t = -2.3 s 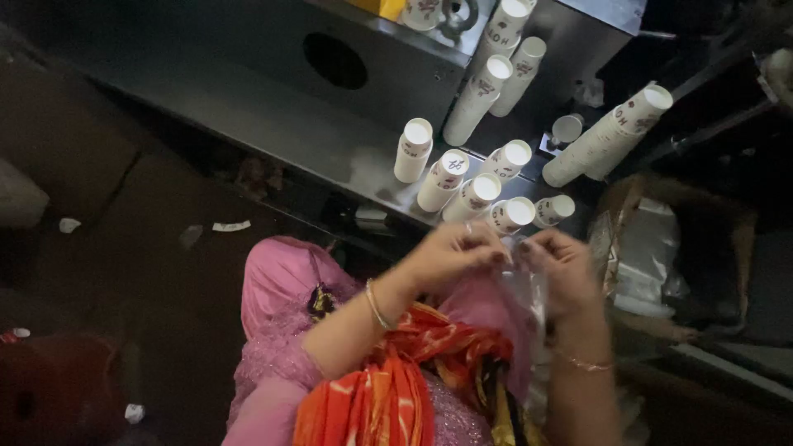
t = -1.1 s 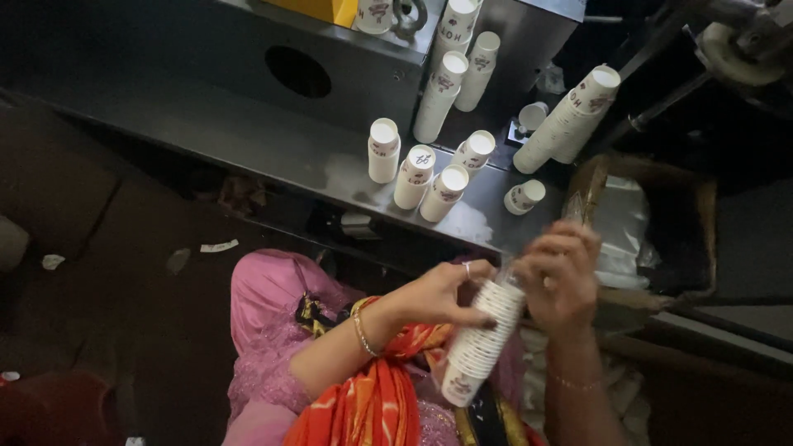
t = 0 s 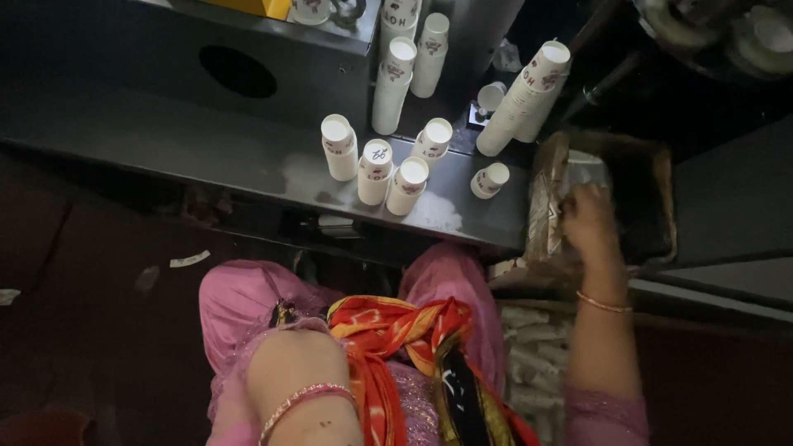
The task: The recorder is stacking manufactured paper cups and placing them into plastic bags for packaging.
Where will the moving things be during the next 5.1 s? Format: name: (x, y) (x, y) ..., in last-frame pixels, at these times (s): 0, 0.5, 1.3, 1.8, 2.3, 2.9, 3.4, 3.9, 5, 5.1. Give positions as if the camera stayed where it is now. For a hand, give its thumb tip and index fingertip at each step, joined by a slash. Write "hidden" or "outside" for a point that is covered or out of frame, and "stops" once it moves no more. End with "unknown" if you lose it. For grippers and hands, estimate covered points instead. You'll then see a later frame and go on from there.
stack of white paper cups: (430, 144) (430, 144) (444, 214) (448, 221) (448, 221) (461, 225) (447, 331) (453, 321) hidden hidden
clear plastic bag: hidden (523, 262) (463, 324) (472, 329) (480, 330) (465, 226) (447, 322) (456, 311) hidden hidden
left hand: (458, 403)/(487, 395) (497, 245)/(489, 224) (454, 311)/(451, 305) (449, 275)/(461, 254) (458, 293)/(449, 290) (432, 231)/(435, 227) (445, 230)/(452, 221) (469, 307)/(477, 279) (450, 267)/(452, 268) (443, 263)/(446, 263)
right hand: (575, 209)/(576, 198) (562, 284)/(560, 275) (457, 218)/(467, 191) (465, 292)/(463, 287) (465, 268)/(466, 272) (470, 200)/(471, 198) (459, 277)/(450, 274) (478, 312)/(477, 282) (568, 222)/(567, 201) (581, 214)/(582, 194)

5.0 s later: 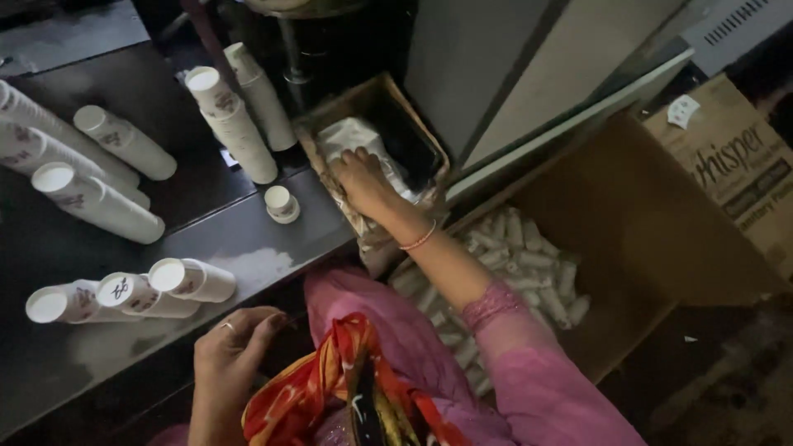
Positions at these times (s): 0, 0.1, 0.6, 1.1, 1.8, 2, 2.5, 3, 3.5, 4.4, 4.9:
stack of white paper cups: (126, 142) (126, 142) (126, 142) (126, 142) (248, 277) (238, 284) (233, 279) (233, 279) (233, 279) (333, 365) (460, 279)
clear plastic bag: hidden (365, 164) (321, 269) (328, 351) (344, 340) (351, 337) (334, 336) (360, 333) (255, 202) (340, 341) (460, 279)
left hand: (274, 322)/(280, 318) (269, 322)/(275, 316) (274, 302)/(269, 276) (281, 348)/(284, 348) (308, 347)/(301, 351) (315, 347)/(310, 349) (256, 352)/(243, 335) (298, 359)/(296, 354) (231, 291)/(231, 283) (322, 345)/(313, 323) (255, 329)/(256, 318)
right hand: (353, 185)/(338, 170) (351, 174)/(336, 160) (330, 270)/(326, 271) (150, 175)/(149, 162) (249, 287)/(220, 263) (251, 287)/(226, 273) (274, 344)/(280, 336) (291, 307)/(299, 306) (251, 219)/(248, 217) (293, 322)/(282, 320) (413, 243)/(414, 231)

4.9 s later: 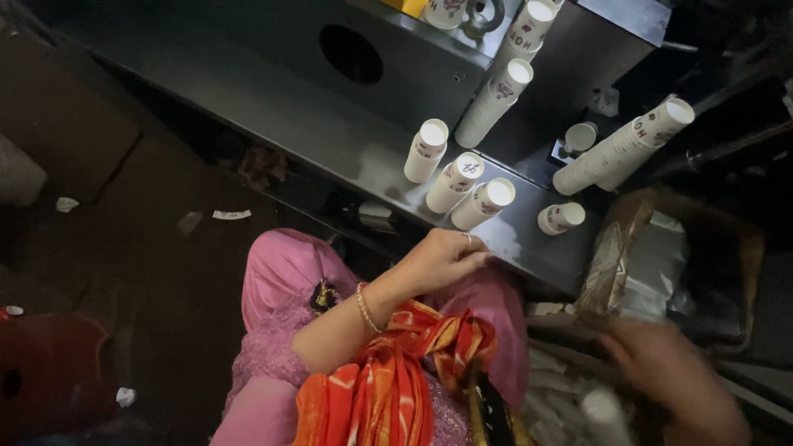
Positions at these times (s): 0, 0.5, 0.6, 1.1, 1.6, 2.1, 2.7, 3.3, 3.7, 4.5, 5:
stack of white paper cups: (493, 104) (510, 113) (506, 117) (541, 231) (540, 239) (511, 229) (512, 223) (504, 192) stops
stack of white paper cups: (523, 37) (523, 37) (523, 37) (523, 37) (523, 37) (523, 37) (523, 37) (523, 37) (523, 37) (502, 84) (570, 85)
stack of white paper cups: hidden hidden hidden hidden hidden hidden hidden (541, 233) (524, 256) stops
left hand: (487, 259)/(487, 253) (466, 265)/(467, 260) (467, 264)/(469, 261) (523, 257)/(515, 224) (512, 257)/(510, 239) (492, 245)/(483, 248) (506, 239)/(501, 261) (512, 258)/(500, 242) (519, 275)/(519, 246) stops
right hand: (607, 350)/(614, 343) (537, 103)/(545, 82) (527, 112)/(543, 91) (541, 233)/(566, 212) (541, 259)/(557, 221) (517, 246)/(537, 210) (512, 234)/(537, 206) (539, 241)/(556, 224) (577, 195)/(575, 182) (502, 138)/(520, 119) (543, 133)/(552, 110)

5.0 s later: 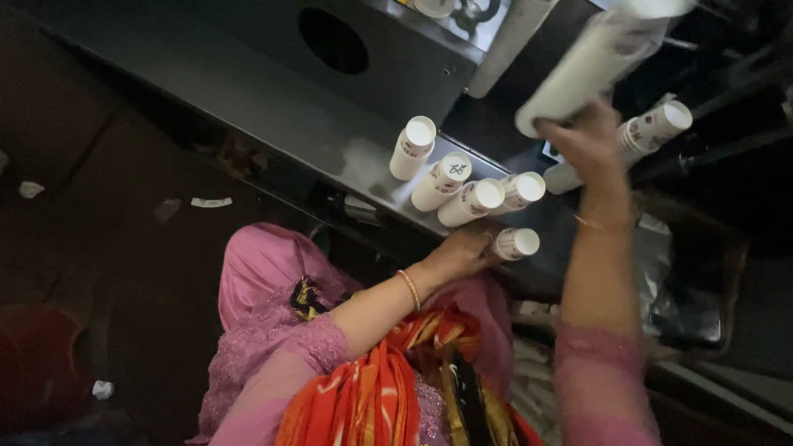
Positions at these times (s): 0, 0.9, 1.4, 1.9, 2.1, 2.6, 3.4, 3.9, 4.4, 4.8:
stack of white paper cups: (589, 68) (536, 244) (514, 225) (512, 223) (523, 229) (465, 232) (454, 228) (472, 214) (498, 214) (498, 214)
stack of white paper cups: (513, 244) hidden hidden hidden (484, 219) (514, 181) stops
clear plastic bag: hidden hidden hidden hidden hidden hidden hidden hidden (608, 224) (612, 245)
left hand: (506, 258)/(508, 233) (492, 250)/(485, 225) (469, 236)/(464, 234) (484, 236)/(482, 243) (493, 233)/(485, 246) (445, 242)/(442, 244) (481, 238)/(480, 249) (470, 238)/(466, 242) (454, 245)/(451, 251) (484, 251)/(483, 252)
right hand: (537, 122)/(547, 100) (522, 261)/(536, 213) (501, 240)/(513, 206) (498, 246)/(512, 213) (528, 230)/(530, 215) (466, 252)/(474, 232) (492, 235)/(516, 207) (529, 212)/(547, 203) (584, 252)/(582, 248) (644, 241)/(637, 240)

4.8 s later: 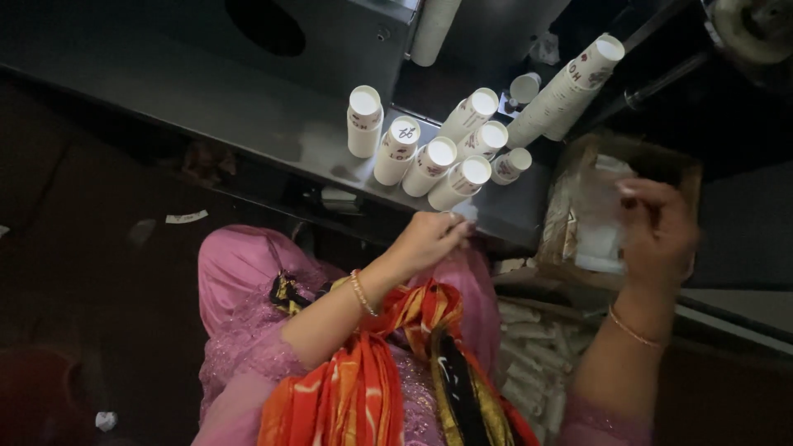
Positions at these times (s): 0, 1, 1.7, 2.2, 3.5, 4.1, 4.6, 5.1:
stack of white paper cups: (460, 185) (460, 185) (460, 185) (478, 225) (431, 320) (433, 319) hidden hidden
clear plastic bag: (597, 204) (488, 316) (511, 227) (482, 221) (436, 313) (437, 316) hidden hidden
left hand: (469, 227)/(469, 229) (481, 261)/(472, 273) (471, 195)/(479, 189) (442, 221)/(437, 218) (474, 278)/(463, 266) (463, 274)/(453, 283) (440, 231)/(439, 246) (456, 237)/(455, 237)
right hand: (628, 195)/(621, 195) (517, 254)/(495, 265) (520, 183)/(519, 182) (488, 216)/(489, 199) (453, 305)/(456, 282) (452, 320)/(450, 294) (614, 227)/(615, 226) (629, 199)/(627, 198)

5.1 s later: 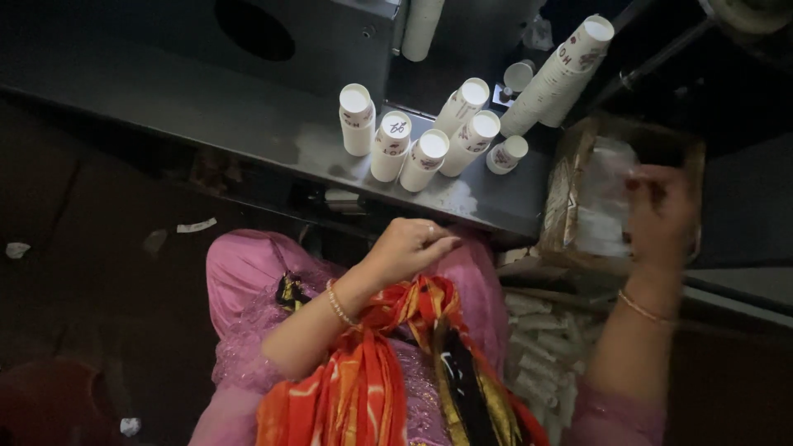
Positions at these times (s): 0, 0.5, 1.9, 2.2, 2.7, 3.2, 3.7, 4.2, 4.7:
stack of white paper cups: (470, 144) (470, 144) (470, 144) (470, 144) (473, 216) (446, 343) (436, 337) hidden hidden
clear plastic bag: (610, 186) (472, 243) (484, 316) (496, 280) (476, 209) (468, 318) (459, 320) hidden hidden
left hand: (452, 240)/(453, 239) (465, 224)/(462, 229) (476, 270)/(471, 275) (476, 250)/(480, 249) (442, 225)/(447, 220) (470, 228)/(482, 218) (487, 301)/(498, 273) (475, 263)/(469, 257) (468, 238)/(473, 241)
right hand: (631, 187)/(629, 186) (507, 259)/(501, 253) (475, 269)/(482, 274) (493, 237)/(491, 241) (483, 200)/(483, 195) (479, 265)/(476, 260) (480, 328)/(488, 295) (608, 220)/(603, 216) (624, 186)/(628, 179)

